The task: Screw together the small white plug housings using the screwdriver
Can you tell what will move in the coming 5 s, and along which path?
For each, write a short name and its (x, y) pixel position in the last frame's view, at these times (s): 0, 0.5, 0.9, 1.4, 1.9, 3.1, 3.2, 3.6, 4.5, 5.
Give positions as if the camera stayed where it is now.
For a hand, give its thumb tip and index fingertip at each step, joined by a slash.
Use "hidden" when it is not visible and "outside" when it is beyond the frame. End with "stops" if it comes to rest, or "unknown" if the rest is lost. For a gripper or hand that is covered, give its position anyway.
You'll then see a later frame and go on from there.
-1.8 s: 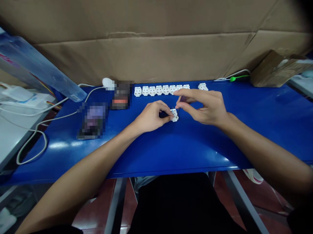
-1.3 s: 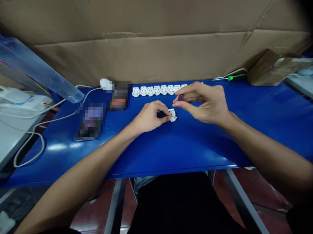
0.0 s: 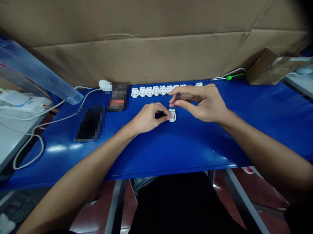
small screwdriver with clear purple handle: (176, 103) (177, 104) (177, 103) (179, 99) (203, 82) (187, 90) (188, 89) (190, 87) (190, 85) (187, 84)
left hand: (170, 117)/(173, 118) (172, 118)/(171, 120) (171, 118)/(172, 120) (171, 118)/(172, 119) (168, 121)/(178, 109) (173, 110)/(171, 108) (173, 110)/(171, 107) (173, 108)/(170, 105) (173, 102)/(166, 100) (174, 104)/(168, 95)
right hand: (177, 104)/(167, 96) (177, 106)/(167, 97) (174, 103)/(172, 97) (176, 95)/(175, 85) (197, 76)/(200, 72) (188, 83)/(191, 75) (189, 83)/(192, 74) (194, 79)/(197, 70) (195, 79)/(199, 74) (194, 80)/(196, 63)

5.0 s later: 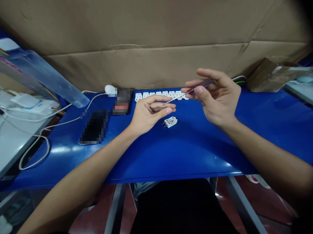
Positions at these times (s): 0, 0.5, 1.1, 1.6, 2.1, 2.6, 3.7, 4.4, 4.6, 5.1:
small screwdriver with clear purple handle: (190, 92) (192, 91) (197, 92) (190, 99) (184, 106) (183, 107) (181, 108) stops
left hand: (177, 110)/(171, 100) (174, 105)/(170, 109) (178, 112)/(174, 112) (176, 127)/(176, 116) (175, 126)/(178, 125) stops
right hand: (197, 88)/(199, 73) (196, 88)/(200, 74) (196, 91)/(206, 73) (186, 100)/(192, 77) (179, 110)/(180, 90) (180, 112)/(178, 94) (182, 111)/(172, 97) (182, 110)/(172, 97) (180, 112)/(174, 101) (182, 110)/(173, 99)

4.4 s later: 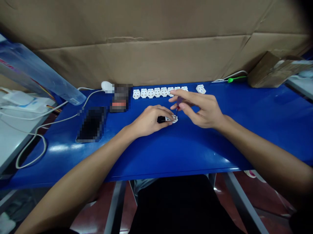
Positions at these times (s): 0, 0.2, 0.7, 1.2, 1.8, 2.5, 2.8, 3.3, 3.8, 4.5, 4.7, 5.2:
small white plug housing: (172, 119) (173, 119) (172, 119) (172, 119) (173, 119) (172, 119) (172, 119) (172, 119) (172, 118) (171, 118) (171, 117) (195, 90)
left hand: (173, 123)/(177, 122) (173, 123)/(176, 122) (172, 123)/(176, 122) (172, 123)/(177, 122) (172, 122)/(176, 123) (172, 122)/(175, 123) (172, 122)/(175, 123) (172, 122)/(175, 123) (173, 121)/(176, 122) (164, 117)/(167, 111) (161, 113)/(160, 109) (162, 114)/(162, 113)
right hand: (180, 107)/(169, 93) (178, 108)/(172, 97) (180, 107)/(170, 95) (179, 106)/(170, 97) (177, 105)/(171, 97) (176, 105)/(173, 98) (178, 106)/(168, 101) (176, 108)/(175, 103) (178, 110)/(172, 102) (177, 114)/(169, 110) (176, 123)/(166, 113) (195, 95)/(193, 87)

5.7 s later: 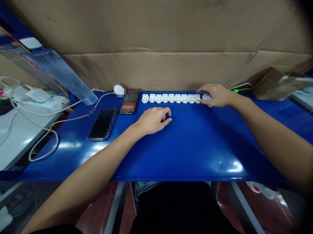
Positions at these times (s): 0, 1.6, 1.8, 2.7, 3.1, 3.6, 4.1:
small screwdriver with clear purple handle: hidden hidden hidden (193, 121) (196, 116) (196, 113) (195, 99)
small white plug housing: (206, 98) (191, 124) (190, 124) (182, 122) (182, 122) (183, 124) (181, 123)
left hand: (169, 119)/(169, 118) (180, 127)/(188, 126) (180, 128)/(188, 126) (175, 126)/(179, 125) (179, 125)/(182, 117) (182, 119)/(181, 125) (176, 120)/(179, 124)
right hand: (200, 99)/(197, 93) (208, 105)/(206, 106) (207, 103)/(204, 100) (189, 125)/(187, 126) (188, 117)/(185, 120) (183, 114)/(181, 115) (199, 85)/(193, 101)

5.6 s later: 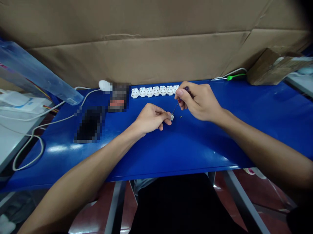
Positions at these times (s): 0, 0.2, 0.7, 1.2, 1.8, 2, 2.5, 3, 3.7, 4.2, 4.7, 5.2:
left hand: (171, 114)/(173, 120) (171, 114)/(173, 120) (172, 114)/(173, 120) (171, 114)/(172, 120) (171, 114)/(170, 120) (169, 116)/(167, 122) (164, 116)/(166, 111) (170, 118)/(169, 116) (174, 120)/(177, 119) stops
right hand: (175, 90)/(177, 100) (175, 89)/(177, 100) (175, 90)/(177, 100) (174, 90)/(176, 101) (173, 92)/(175, 102) (171, 93)/(173, 102) (171, 93)/(173, 102) (169, 93)/(179, 104) (172, 98)/(168, 86) (176, 102)/(171, 86) stops

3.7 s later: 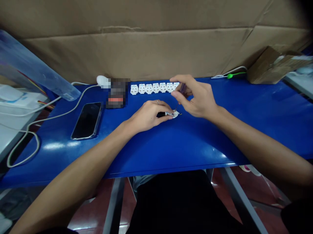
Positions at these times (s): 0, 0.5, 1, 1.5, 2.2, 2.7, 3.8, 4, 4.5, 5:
right hand: (172, 95)/(168, 82) (176, 99)/(171, 82) (179, 99)/(173, 82) (177, 100)/(172, 82) (177, 100)/(170, 81) (174, 101)/(169, 82) (176, 99)/(169, 80) (174, 100)/(169, 81) (175, 99)/(166, 83) (174, 101)/(165, 85)

